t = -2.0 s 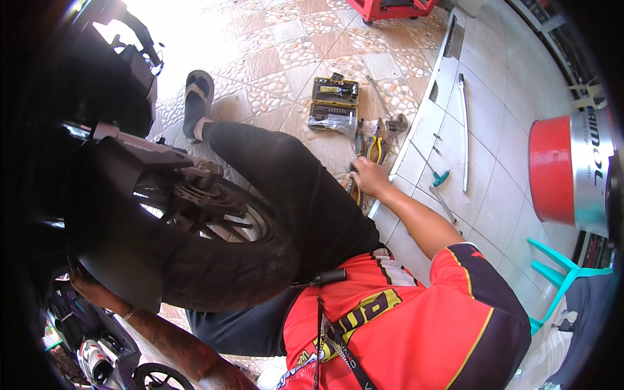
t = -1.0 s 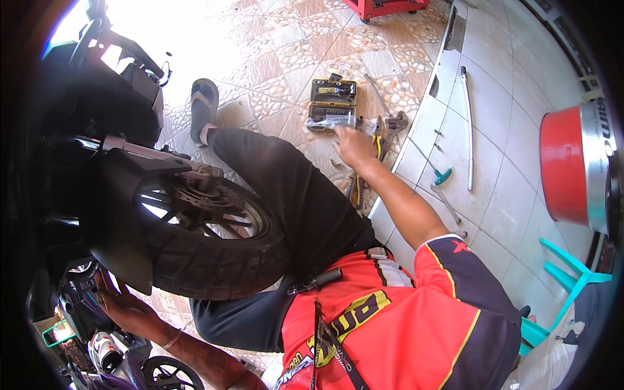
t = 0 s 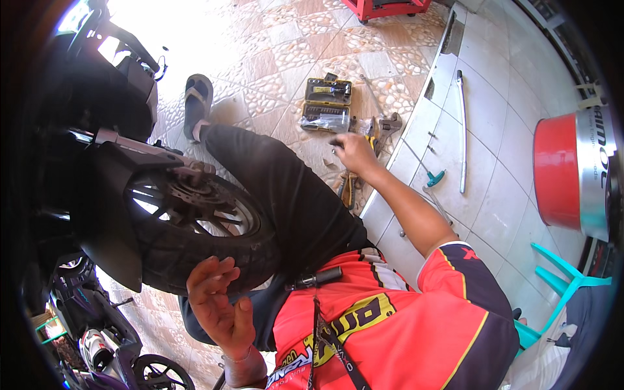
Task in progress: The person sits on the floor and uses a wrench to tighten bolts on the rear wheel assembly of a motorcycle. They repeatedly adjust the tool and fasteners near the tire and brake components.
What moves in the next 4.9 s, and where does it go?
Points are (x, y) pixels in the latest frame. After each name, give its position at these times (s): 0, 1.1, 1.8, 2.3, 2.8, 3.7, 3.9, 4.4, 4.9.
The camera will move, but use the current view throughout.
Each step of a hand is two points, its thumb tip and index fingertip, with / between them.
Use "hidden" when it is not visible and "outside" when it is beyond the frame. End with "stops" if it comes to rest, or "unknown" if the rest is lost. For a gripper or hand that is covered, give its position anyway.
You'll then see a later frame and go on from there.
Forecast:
small L-shaped metal bracket: (330, 164) (206, 281) (241, 269) (279, 239) (285, 232) (294, 229) (294, 229) (294, 230) (296, 224)
small metal bolt: (431, 150) (431, 150) (433, 146) (239, 267) (233, 270) (246, 282) (247, 286) (239, 290) (230, 280)
left hand: (246, 297)/(216, 274) (232, 291)/(214, 264) (254, 284)/(243, 264) (250, 283)/(236, 257) (245, 287)/(228, 259) (241, 295)/(222, 267) (239, 298)/(215, 273) (230, 302)/(214, 273) (217, 302)/(209, 267)
right hand: (333, 149)/(331, 144) (260, 285)/(246, 277) (423, 145)/(427, 142) (252, 266)/(235, 258) (247, 271)/(226, 263) (251, 285)/(234, 287) (251, 289)/(232, 293) (245, 290)/(222, 296) (236, 287)/(216, 289)

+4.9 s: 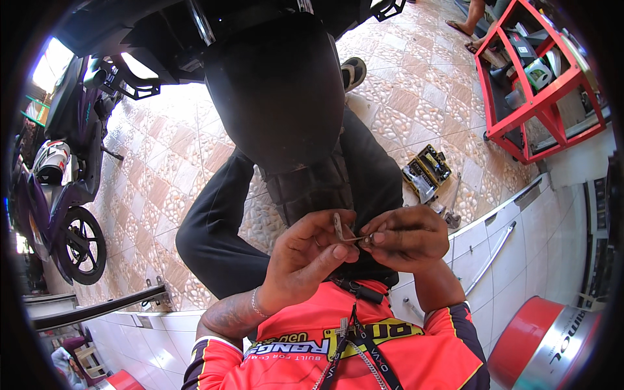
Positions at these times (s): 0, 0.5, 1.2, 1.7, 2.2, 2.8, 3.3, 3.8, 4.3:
small L-shaped metal bracket: (343, 233) (344, 236) (345, 239) (286, 204) (181, 139) (183, 86) (194, 70) stops
small metal bolt: (369, 239) (369, 241) (362, 251) (280, 218) (104, 151) (400, 166) hidden hidden hidden
right hand: (366, 248)/(370, 238) (363, 253)/(366, 246) (362, 256)/(367, 254) (316, 214)/(309, 201) (220, 122)/(214, 98) (412, 161)/(415, 160) (399, 171)/(402, 168) stops

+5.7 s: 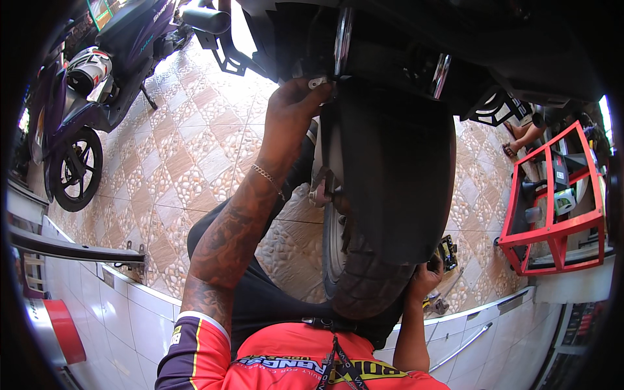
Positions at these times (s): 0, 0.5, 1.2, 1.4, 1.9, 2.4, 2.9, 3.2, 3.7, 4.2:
small L-shaped metal bracket: (317, 83) (317, 83) (324, 79) (327, 77) (329, 75) (322, 81) (271, 102) (305, 205) (371, 317) (361, 315)
small metal bolt: hidden hidden hidden hidden hidden hidden (481, 281) (418, 306) (401, 317) (381, 313)
left hand: (325, 87)/(324, 86) (324, 89)/(322, 86) (332, 87)/(328, 87) (337, 85)/(333, 84) (338, 83)/(334, 82) (331, 88)/(333, 85) (281, 102)/(281, 100) (304, 219)/(304, 198) (371, 334)/(362, 317) (370, 329)/(353, 319)

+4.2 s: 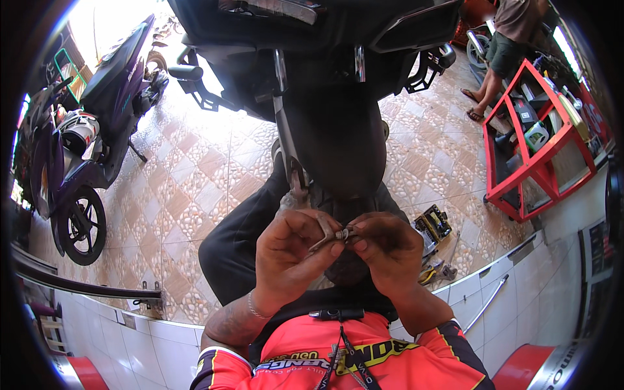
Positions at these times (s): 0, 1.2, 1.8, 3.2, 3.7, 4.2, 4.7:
small L-shaped metal bracket: (326, 235) (328, 248) (334, 249) stops
small metal bolt: (344, 234) (346, 245) (350, 247) (352, 248) (354, 247) (353, 247) hidden
left hand: (339, 248)/(319, 238) (342, 257)/(321, 250) (348, 257)/(326, 252) (346, 256)/(331, 251) (348, 255)/(326, 248) (345, 255)/(331, 248) (348, 257)/(332, 251)
right hand: (354, 245)/(356, 228) (358, 245)/(356, 236) (354, 255)/(354, 244) (369, 255)/(368, 232) (395, 261)/(398, 263) (417, 238)/(420, 237) (353, 266)/(348, 242)

